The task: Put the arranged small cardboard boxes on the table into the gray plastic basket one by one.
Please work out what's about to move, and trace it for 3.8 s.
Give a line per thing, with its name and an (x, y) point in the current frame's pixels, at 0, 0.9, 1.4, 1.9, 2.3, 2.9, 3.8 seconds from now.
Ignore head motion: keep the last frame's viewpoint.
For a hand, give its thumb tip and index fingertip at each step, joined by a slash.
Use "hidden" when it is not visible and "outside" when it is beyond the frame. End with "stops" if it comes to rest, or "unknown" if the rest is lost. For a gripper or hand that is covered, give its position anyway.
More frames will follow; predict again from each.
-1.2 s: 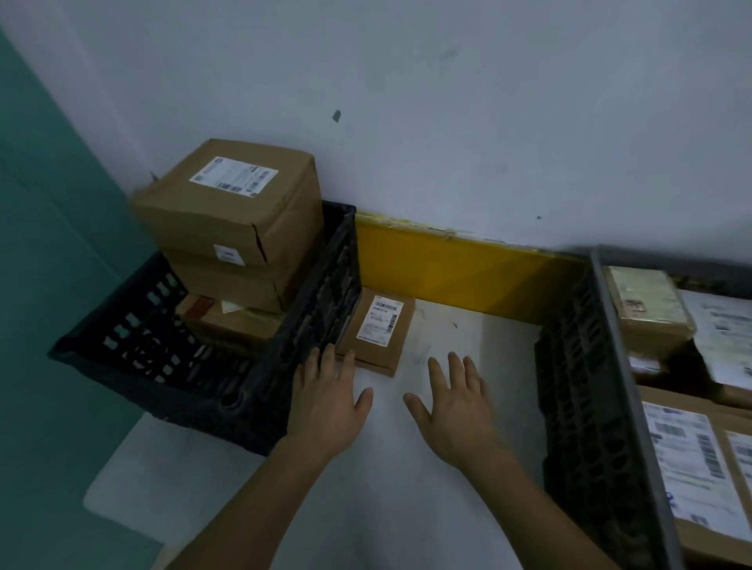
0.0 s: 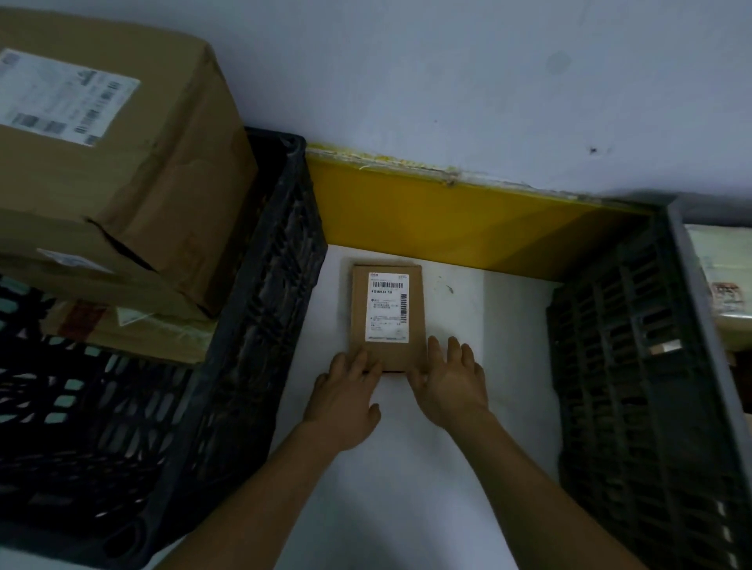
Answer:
small flat brown cardboard box with white label: (388, 316) (369, 313) (414, 294) (626, 359) outside outside outside
left hand: (377, 408)/(377, 366) (351, 370)/(354, 342) (366, 340)/(341, 303) (452, 340)/(422, 286) (689, 436)/(635, 336) outside outside
right hand: (410, 369)/(436, 338) (391, 356)/(414, 327) (440, 331)/(462, 297) (623, 388)/(676, 323) outside outside outside

